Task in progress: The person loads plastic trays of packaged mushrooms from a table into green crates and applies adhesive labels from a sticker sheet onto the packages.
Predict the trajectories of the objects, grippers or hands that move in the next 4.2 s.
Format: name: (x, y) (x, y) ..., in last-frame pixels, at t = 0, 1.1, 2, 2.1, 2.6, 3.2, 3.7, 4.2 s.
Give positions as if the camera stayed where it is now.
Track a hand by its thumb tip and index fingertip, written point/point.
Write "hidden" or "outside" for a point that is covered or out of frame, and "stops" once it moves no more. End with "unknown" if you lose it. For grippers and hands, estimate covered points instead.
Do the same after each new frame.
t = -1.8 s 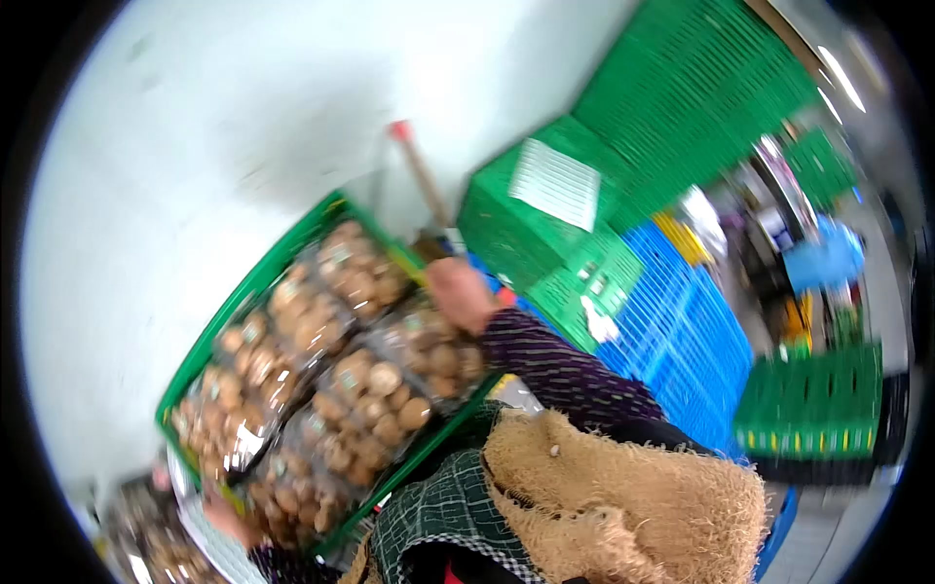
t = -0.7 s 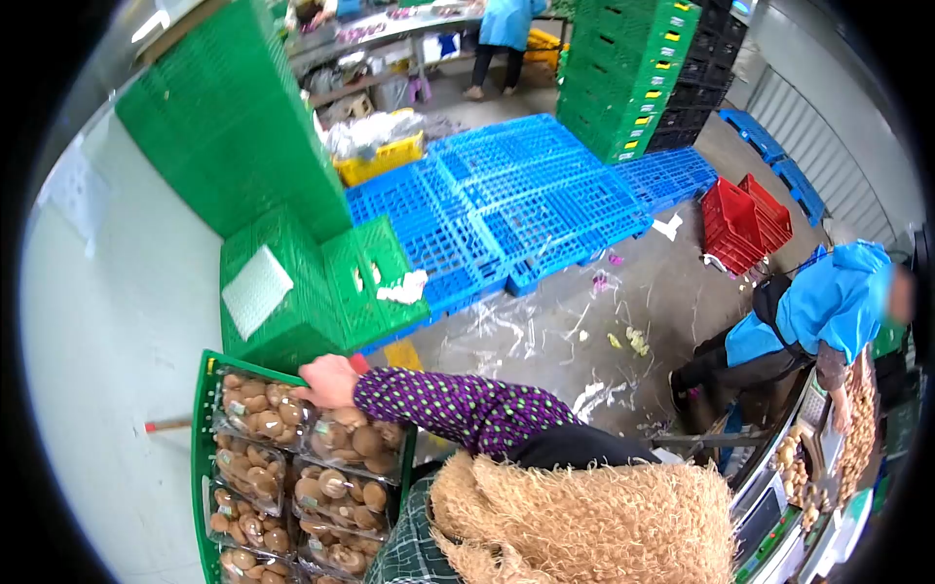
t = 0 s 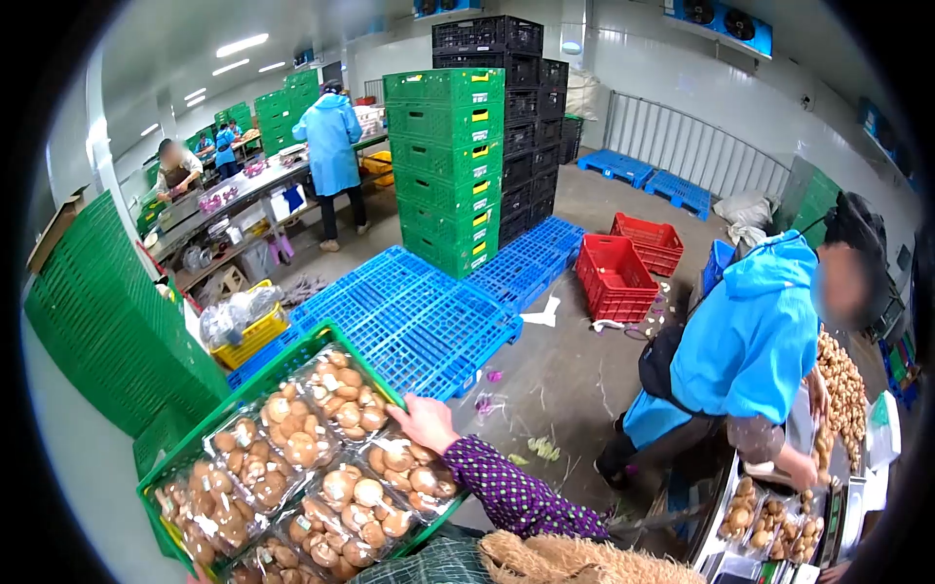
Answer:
green crate filled with labeled mushroom trays: (304, 467) (520, 218) (555, 192) (557, 187) (553, 180) (543, 180) stops
left hand: (198, 547)/(203, 564) (420, 224)/(411, 234) (492, 198)/(488, 206) (501, 193)/(498, 202) (520, 196)/(520, 205) (524, 197)/(526, 207) (527, 203)/(528, 212) (519, 195)/(518, 202)
right hand: (390, 408)/(410, 411) (592, 211)/(600, 219) (591, 174)/(597, 180) (591, 168)/(596, 174) (576, 157)/(578, 160) (553, 157)/(556, 159) stops

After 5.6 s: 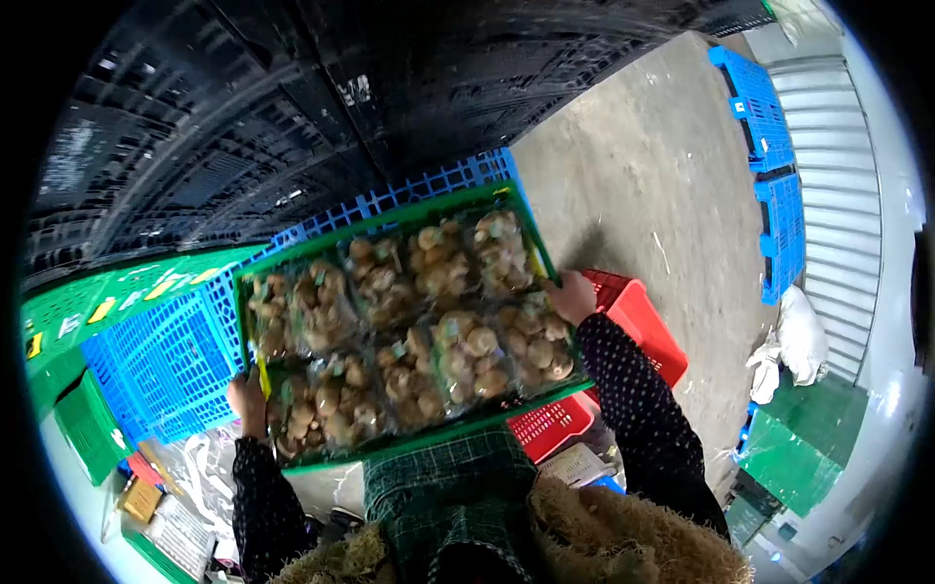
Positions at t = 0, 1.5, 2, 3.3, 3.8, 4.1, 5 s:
green crate filled with labeled mushroom trays: (406, 328) (422, 247) (422, 247) hidden hidden hidden hidden
left hand: (257, 366)/(252, 379) (343, 433)/(345, 440) (215, 583)/(221, 574) outside stops
right hand: (544, 282)/(558, 282) (447, 404)/(451, 413) (277, 439)/(290, 424) (173, 532)/(172, 525) (166, 547)/(165, 540) (163, 557)/(164, 554) (155, 578)/(155, 573)

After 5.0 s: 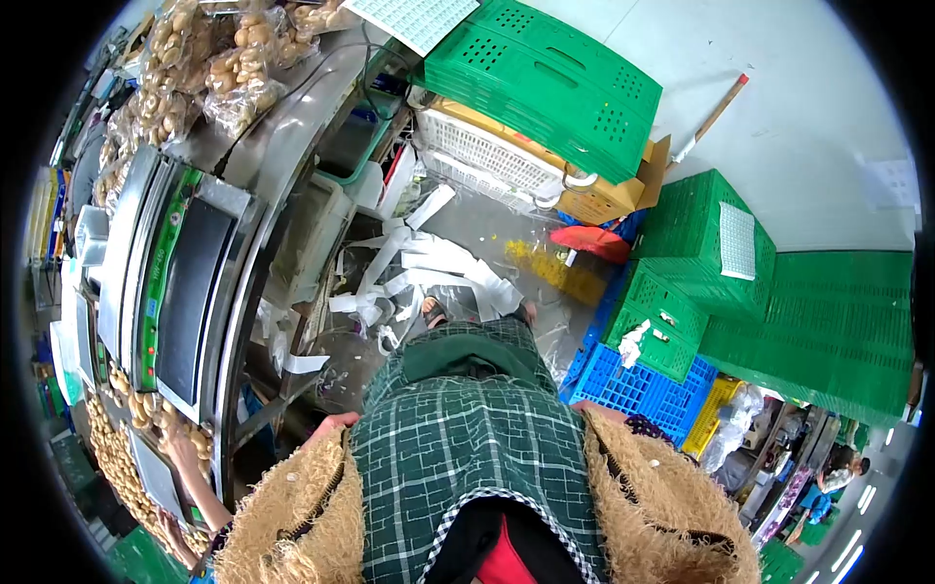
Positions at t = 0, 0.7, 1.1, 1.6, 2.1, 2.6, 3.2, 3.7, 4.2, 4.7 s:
green folding crate with yellow latches: (544, 85) (544, 85) (544, 85) (546, 72) (561, 60) (565, 53) (548, 51) (551, 50) (557, 27) outside
left hand: (349, 413)/(352, 414) (194, 378)/(195, 371) (357, 196)/(361, 204) (465, 76)/(449, 83) (555, 67)/(557, 52) (558, 63)/(557, 48) (529, 67)/(519, 65) (512, 79)/(521, 79) (522, 68)/(519, 69) outside
right hand: (563, 428)/(558, 424) (634, 261)/(619, 267) (599, 112)/(599, 113) (543, 50)/(554, 49) (568, 15)/(576, 17) (586, 9)/(593, 6) (573, 104)/(566, 89) (598, 97)/(607, 104) (599, 66)/(610, 72) (563, 18)/(572, 25)

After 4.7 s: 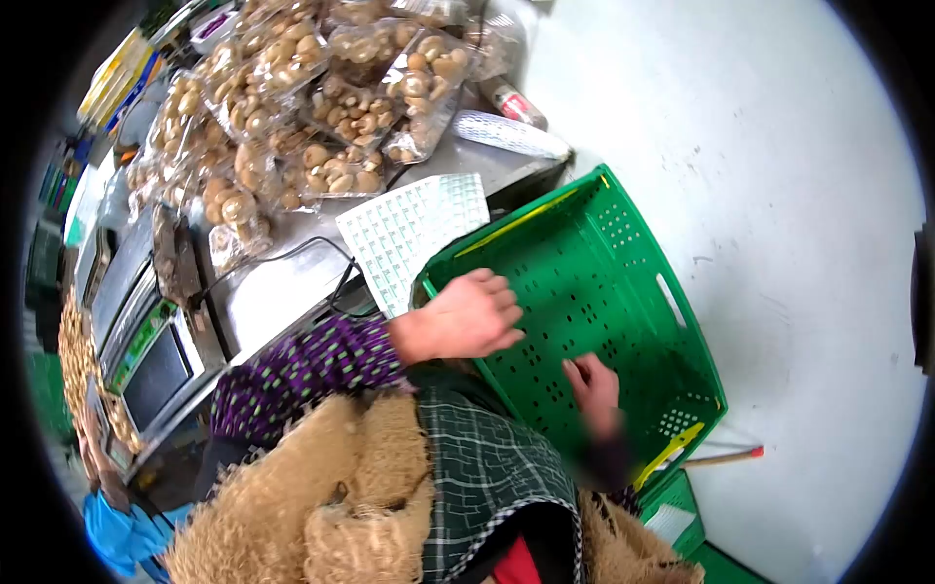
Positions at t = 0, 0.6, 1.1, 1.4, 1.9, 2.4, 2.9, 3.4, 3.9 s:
green folding crate with yellow latches: (577, 328) (577, 328) (577, 328) (577, 328) (605, 328) (595, 330) (587, 330) stops
sheet of green label stickers: (409, 234) (394, 182) (538, 103) (507, 113) stops
clear tray of mushrooms: hidden hidden (291, 54) (291, 54) (291, 54) (291, 54) (291, 54) (286, 58) (510, 226)
clear tray of mushrooms: hidden hidden hidden hidden hidden hidden (232, 93) (236, 95) (259, 100)
left hand: (510, 335)/(499, 320) (398, 304)/(373, 261) (409, 291)/(398, 258) (435, 299)/(427, 264) (480, 263)/(496, 222) (542, 245)/(540, 240) (394, 167)/(382, 149) (237, 98)/(242, 110) (241, 123)/(246, 112)
right hand: (571, 367)/(579, 375) (383, 200)/(379, 190) (583, 156)/(582, 155) (547, 157)/(545, 159) (636, 374)/(653, 357) (645, 443)/(655, 456) (595, 336)/(597, 351) (302, 56)/(314, 65) (541, 271)/(542, 253)

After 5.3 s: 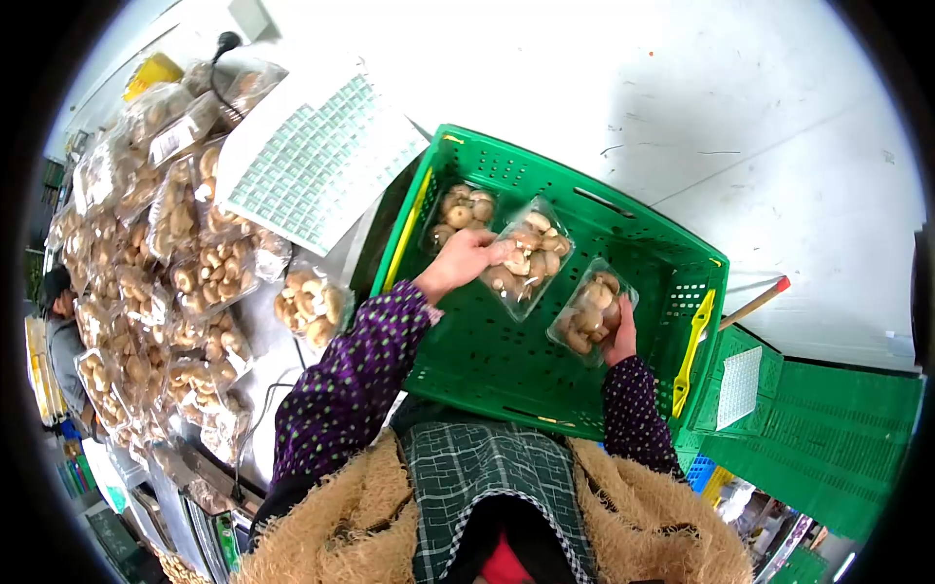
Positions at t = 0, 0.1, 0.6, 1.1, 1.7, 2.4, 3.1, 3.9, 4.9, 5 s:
clear tray of mushrooms: (592, 312) (596, 313) (572, 271) stops
clear tray of mushrooms: (310, 307) (310, 307) (310, 307) (308, 307) (288, 327) (613, 274) (618, 282) stops
clear tray of mushrooms: hidden hidden hidden (175, 404) (179, 389) (485, 257) (674, 296) (667, 299) hidden hidden
left hand: (506, 249)/(502, 250) (509, 237)/(507, 241) (501, 283)/(508, 243) (292, 314)/(255, 303) (192, 356)/(175, 380) (455, 284)/(388, 219) (546, 354)/(544, 322) (532, 343)/(525, 316) (239, 432)/(197, 401) (235, 433)/(197, 410)
right hand: (623, 296)/(601, 292) (626, 295)/(605, 294) (595, 246)/(597, 271) (421, 279)/(426, 248) (280, 361)/(280, 321) (598, 281)/(640, 271) (662, 285)/(694, 268) (646, 288)/(686, 277) (206, 320)/(178, 261) (208, 327)/(182, 267)

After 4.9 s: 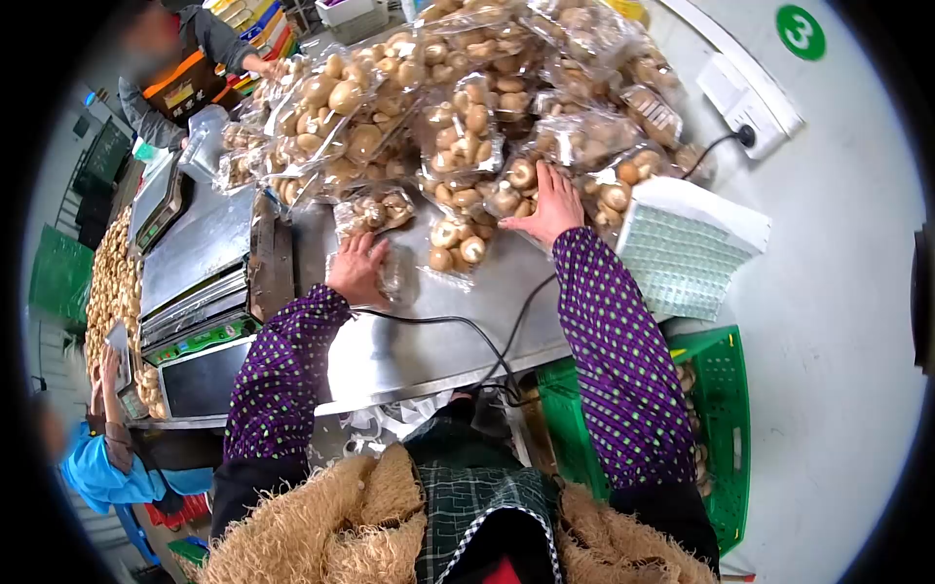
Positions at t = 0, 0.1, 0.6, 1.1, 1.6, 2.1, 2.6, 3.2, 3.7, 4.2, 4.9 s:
clear tray of mushrooms: (375, 273) (369, 278) (401, 223) (413, 287) (448, 269) (633, 422) (614, 401) (615, 403) (615, 403) (615, 403) hidden
clear tray of mushrooms: (459, 245) (459, 245) (459, 245) (468, 284) (542, 304) (621, 457) (611, 444) stops
clear tray of mushrooms: (523, 190) (514, 195) (525, 250) (510, 292) (605, 352) (639, 492) (634, 500) (617, 485) stops
clear tray of mushrooms: (456, 191) (456, 191) (456, 191) (456, 191) (456, 191) (456, 191) (456, 191) (456, 191) (472, 222) (438, 276) (635, 527)
clear tray of mushrooms: (460, 128) (460, 128) (460, 128) (460, 128) (460, 128) (460, 128) (460, 128) (460, 128) (456, 158) (436, 206) (655, 435)
left hand: (383, 303)/(381, 238) (382, 302)/(374, 243) (373, 194)/(385, 197) (398, 278)/(405, 272) (430, 270)/(449, 274) (643, 409)/(632, 402) (611, 392)/(619, 376) (544, 265)/(526, 229) (444, 182)/(425, 182) (401, 224)/(407, 225) (626, 442)/(635, 427)
right hand: (510, 225)/(547, 164) (502, 229)/(536, 167) (532, 228)/(531, 221) (533, 267)/(522, 263) (635, 344)/(617, 330) (658, 491)/(650, 480) (650, 497)/(643, 485) (651, 476)/(659, 476) (469, 227)/(507, 201) (448, 290)/(468, 298) (634, 545)/(642, 540)

